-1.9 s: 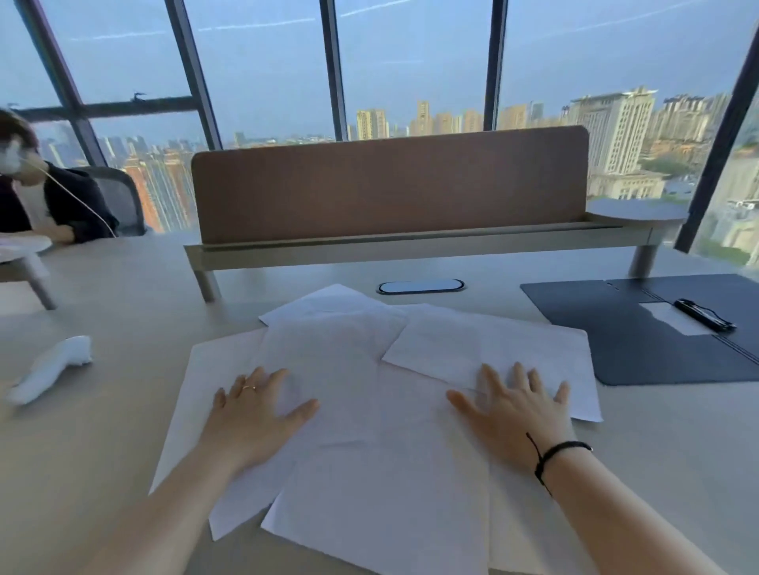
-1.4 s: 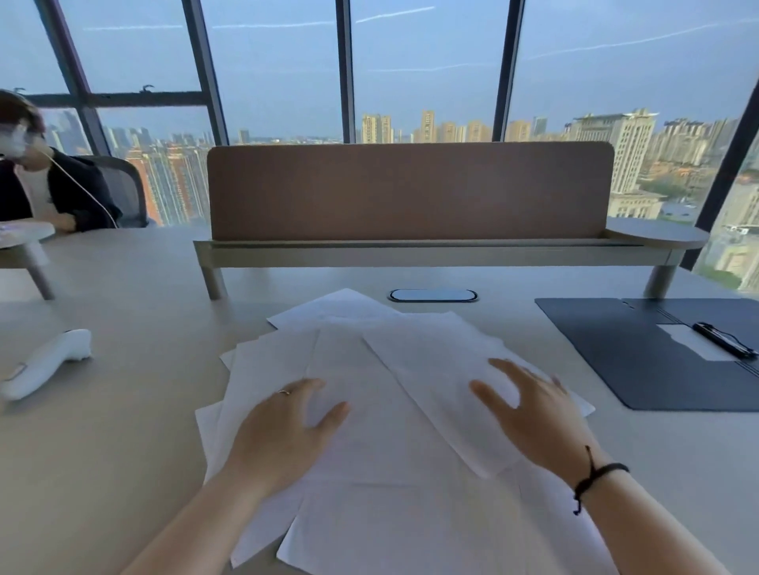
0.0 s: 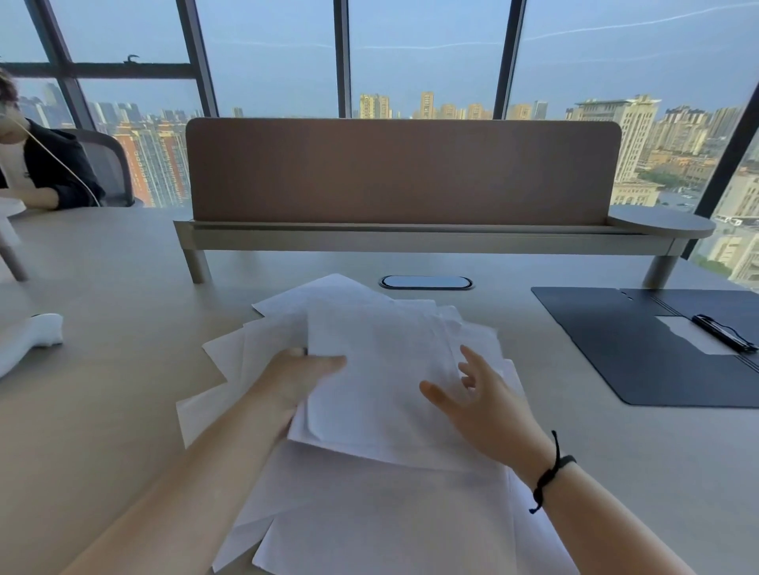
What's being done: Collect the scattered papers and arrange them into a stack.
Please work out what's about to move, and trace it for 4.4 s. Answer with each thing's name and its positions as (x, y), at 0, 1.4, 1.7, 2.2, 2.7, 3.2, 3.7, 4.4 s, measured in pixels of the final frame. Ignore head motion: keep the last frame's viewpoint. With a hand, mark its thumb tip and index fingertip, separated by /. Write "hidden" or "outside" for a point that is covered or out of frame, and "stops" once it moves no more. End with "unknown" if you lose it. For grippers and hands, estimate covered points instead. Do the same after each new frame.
white paper sheets: (385, 385) (377, 335) (341, 328) (355, 324) (343, 358) (341, 339) (357, 365) (357, 434)
left hand: (346, 365)/(343, 362) (316, 318)/(314, 310) (290, 325)/(290, 326) (275, 327)/(294, 322) (298, 348)/(266, 327) (290, 349)/(291, 343) (308, 356)/(315, 351) (313, 390)/(319, 391)
right hand: (423, 381)/(462, 339) (439, 395)/(469, 337) (472, 378)/(461, 386) (509, 343)/(494, 343) (454, 376)/(455, 356) (408, 427)/(455, 374) (468, 384)/(463, 388) (486, 364)/(491, 370)

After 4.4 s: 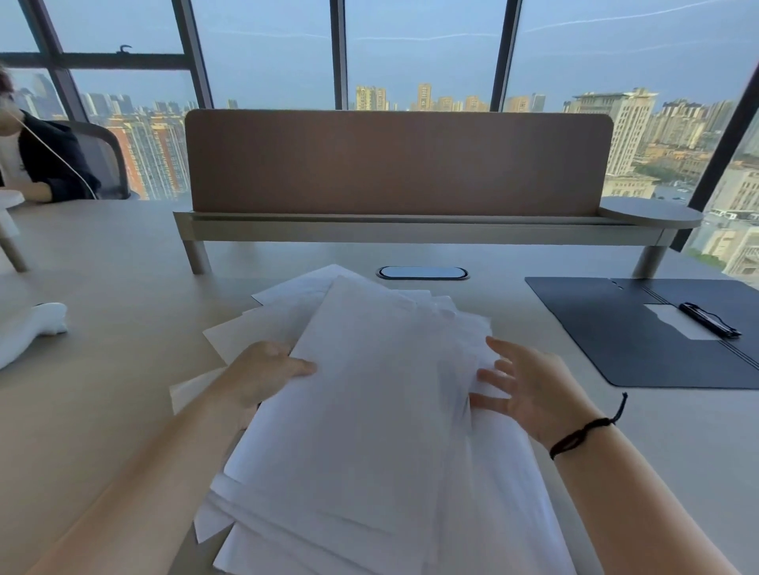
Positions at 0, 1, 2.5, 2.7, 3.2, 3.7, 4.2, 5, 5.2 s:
white paper sheets: (356, 415) (331, 334) (346, 393) (367, 396) (363, 383) (340, 379) (337, 387) (390, 403) (392, 400)
left hand: (314, 373)/(319, 374) (288, 336)/(297, 340) (286, 343)/(290, 324) (314, 354)/(318, 344) (316, 346)/(307, 329) (269, 325)/(267, 322) (272, 328)/(284, 330) (307, 343)/(311, 340) (318, 343)/(321, 338)
right hand: (479, 348)/(484, 353) (497, 321)/(503, 335) (500, 341)/(497, 371) (458, 341)/(439, 356) (430, 281)/(408, 300) (409, 349)/(430, 367) (392, 330)/(428, 308) (492, 370)/(482, 356) (495, 355)/(507, 364)

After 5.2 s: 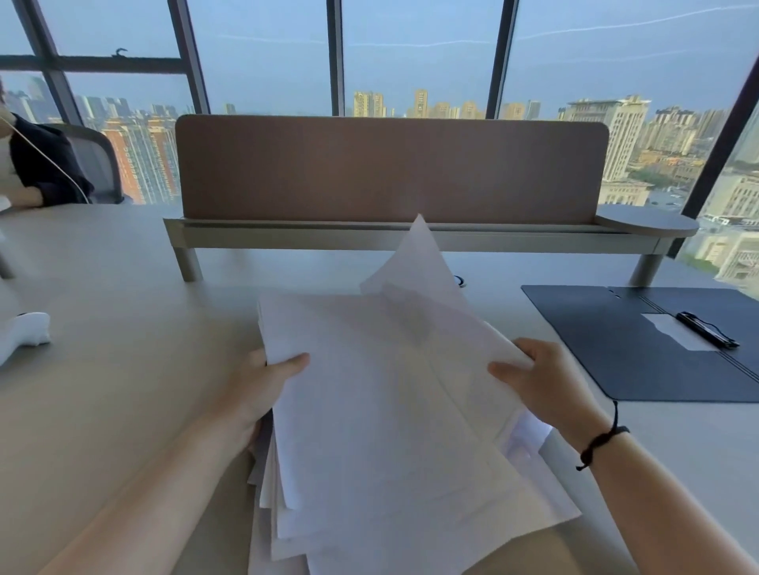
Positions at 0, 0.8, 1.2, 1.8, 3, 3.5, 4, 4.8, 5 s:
white paper sheets: (385, 415) (380, 387) (373, 363) (393, 301) (394, 313) (383, 298) (401, 341) (442, 274) (442, 286)
left hand: (309, 356)/(313, 351) (322, 355)/(326, 343) (311, 310)/(296, 284) (316, 278)/(321, 292) (336, 263)/(333, 249) (276, 212)/(274, 186) (340, 250)/(333, 239) (352, 269)/(348, 236) (348, 378)/(304, 379)
right hand: (492, 368)/(503, 377) (488, 336)/(465, 330) (448, 339)/(432, 328) (509, 314)/(501, 278) outside/(537, 68) (511, 333)/(486, 249) (499, 304)/(506, 256) (507, 241)/(523, 287) (509, 248)/(518, 293)

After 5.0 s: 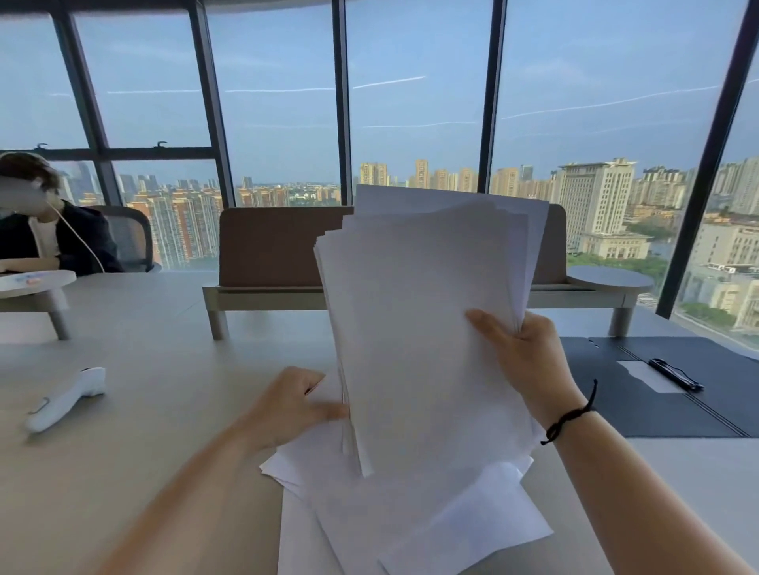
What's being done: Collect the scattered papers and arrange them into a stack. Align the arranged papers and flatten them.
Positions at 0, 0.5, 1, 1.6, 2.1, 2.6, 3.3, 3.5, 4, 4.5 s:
white paper sheets: (427, 338) (450, 430) (421, 452) (414, 356) (420, 375) (364, 340) (321, 360) (318, 357) (319, 353) (318, 364)
loose bunch of white sheets: hidden hidden hidden (413, 504) (413, 504) (413, 504) (383, 472) (381, 474) (378, 471) (415, 429)
left hand: (357, 412)/(322, 416) (315, 388)/(319, 413) (353, 412)/(363, 442) (358, 312)/(355, 295) (376, 372)/(385, 359) (328, 348)/(330, 353) (311, 392)/(320, 393) (306, 388)/(317, 387) (303, 385)/(315, 379) (288, 381)/(291, 374)
right hand: (472, 309)/(484, 343) (506, 380)/(491, 392) (462, 430)/(451, 424) (475, 304)/(468, 286) (460, 362)/(453, 358) (460, 363)/(435, 390) (412, 420)/(437, 424) (428, 409)/(461, 387) (425, 434)/(423, 438) (459, 392)/(473, 406)

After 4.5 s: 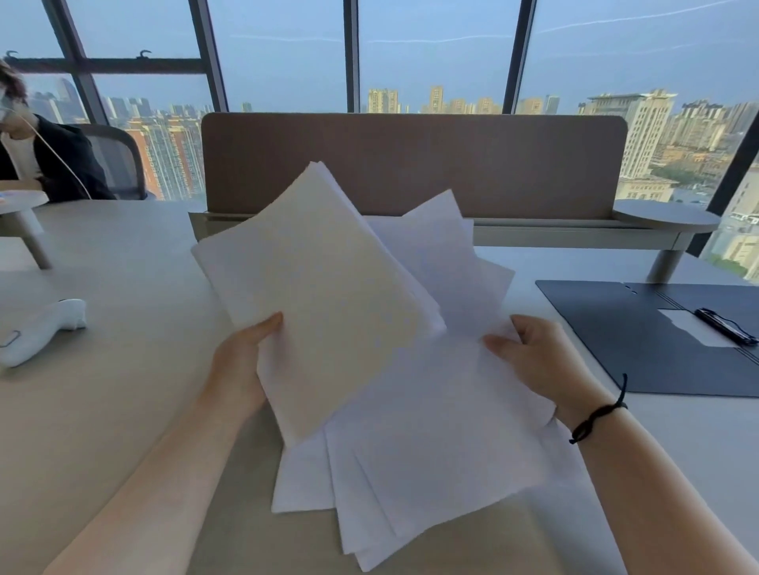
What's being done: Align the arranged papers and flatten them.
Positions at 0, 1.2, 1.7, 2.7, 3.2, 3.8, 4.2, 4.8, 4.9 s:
white paper sheets: (320, 302) (313, 351) (376, 418) (401, 336) (416, 277) (431, 283) (427, 304) (293, 264) (255, 307)
loose bunch of white sheets: (439, 385) (438, 381) (497, 397) hidden hidden hidden hidden hidden hidden
left hand: (285, 320)/(289, 313) (268, 339)/(264, 346) (342, 386)/(348, 376) (353, 329)/(351, 313) (351, 276)/(298, 205) (380, 200)/(375, 181) (370, 276)/(376, 259) (275, 282)/(290, 288) (252, 312)/(276, 312)
right hand: (485, 339)/(500, 355) (508, 375)/(526, 385) (484, 386)/(476, 390) (490, 311)/(490, 304) (494, 271)/(488, 256) (499, 222)/(501, 193) (481, 266)/(482, 253) (476, 305)/(467, 323) (477, 310)/(467, 342)

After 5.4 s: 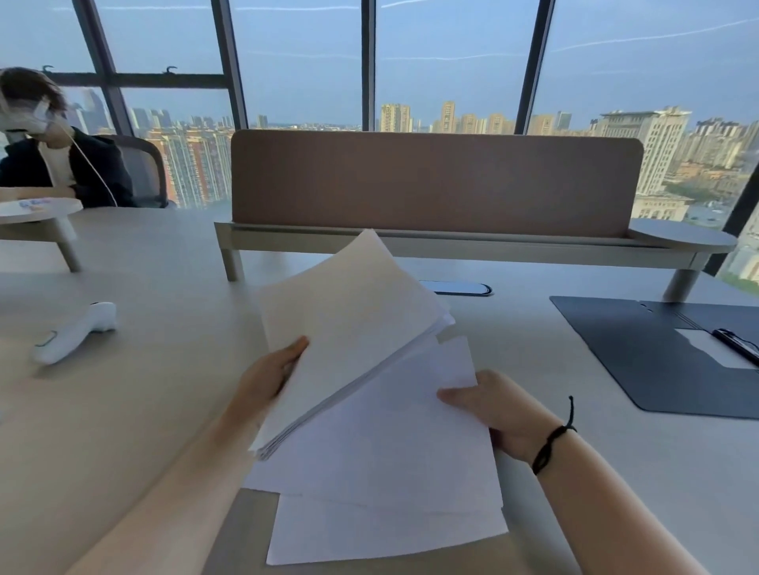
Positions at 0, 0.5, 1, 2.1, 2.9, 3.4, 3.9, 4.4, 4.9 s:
white paper sheets: (344, 326) (311, 314) (374, 368) (426, 331) (458, 319) (460, 269) (443, 311) (448, 320) (453, 327)
pair of white sheets: (391, 451) (427, 424) (417, 480) hidden hidden hidden hidden hidden hidden
left hand: (315, 339)/(325, 356) (287, 330)/(299, 344) (328, 356)/(340, 354) (360, 308)/(367, 309) (397, 264)/(404, 264) (408, 300)/(411, 299) (401, 357)/(392, 344) (389, 194)/(404, 163) (396, 203)/(405, 158)
right hand: (440, 399)/(433, 401) (512, 344)/(528, 390) (534, 366)/(540, 417) (494, 318)/(478, 304) (547, 244)/(518, 249) (521, 262)/(505, 268) (476, 377)/(468, 373) (524, 258)/(503, 230) (541, 213)/(542, 189)

